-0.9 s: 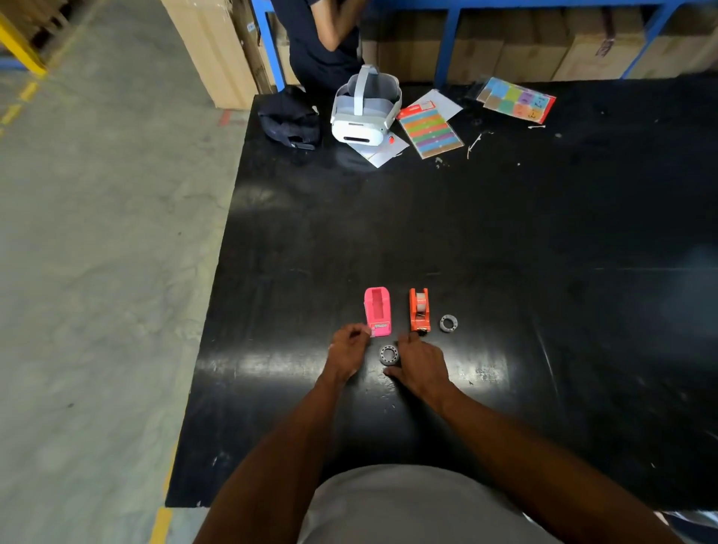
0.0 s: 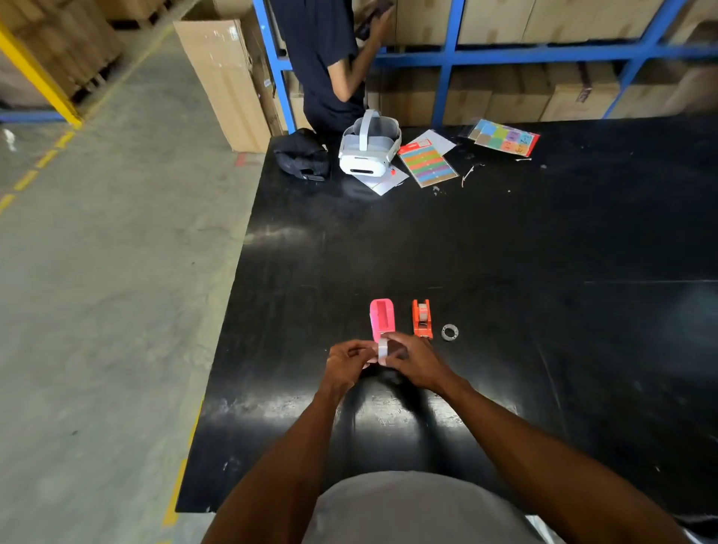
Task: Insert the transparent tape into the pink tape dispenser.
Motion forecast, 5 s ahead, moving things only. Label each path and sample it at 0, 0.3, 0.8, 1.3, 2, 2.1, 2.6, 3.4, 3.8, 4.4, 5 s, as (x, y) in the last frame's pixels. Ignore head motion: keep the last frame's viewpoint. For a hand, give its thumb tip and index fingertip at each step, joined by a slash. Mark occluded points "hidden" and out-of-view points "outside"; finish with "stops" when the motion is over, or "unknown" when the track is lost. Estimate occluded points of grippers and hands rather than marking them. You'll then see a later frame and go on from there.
transparent tape roll: (384, 350) (382, 344) (381, 339) (377, 334) (376, 331) (377, 333) (385, 330) (382, 308) stops
left hand: (373, 354)/(376, 350) (373, 347)/(372, 344) (381, 336)/(385, 339) (375, 332)/(381, 335) (376, 329)/(376, 334) (381, 329)/(377, 339) (376, 327)/(385, 335) (369, 324)/(379, 312) (372, 328)/(379, 314) (383, 313)/(373, 298) (386, 314)/(383, 299)
right hand: (382, 364)/(381, 340) (382, 357)/(381, 336) (381, 348)/(378, 325) (379, 346)/(381, 327) (385, 342)/(389, 335) (378, 349)/(386, 332) (383, 324)/(388, 341) (374, 308)/(383, 308) (381, 309)/(386, 314) (388, 306)/(393, 308) (391, 306)/(387, 310)

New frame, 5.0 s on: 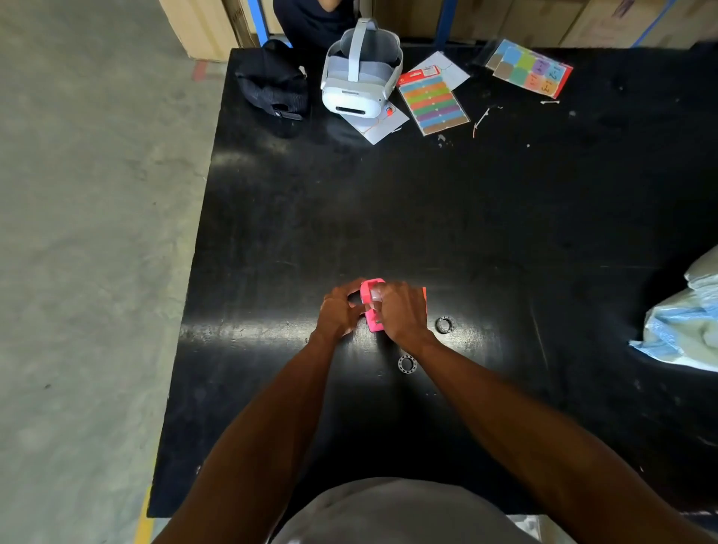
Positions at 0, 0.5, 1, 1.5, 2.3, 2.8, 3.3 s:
right hand: (383, 299)/(378, 303) (369, 295)/(375, 295) (377, 311)/(373, 289) (380, 300)/(381, 299) (381, 332)/(384, 331) (381, 333)/(379, 331) (386, 344)/(385, 344)

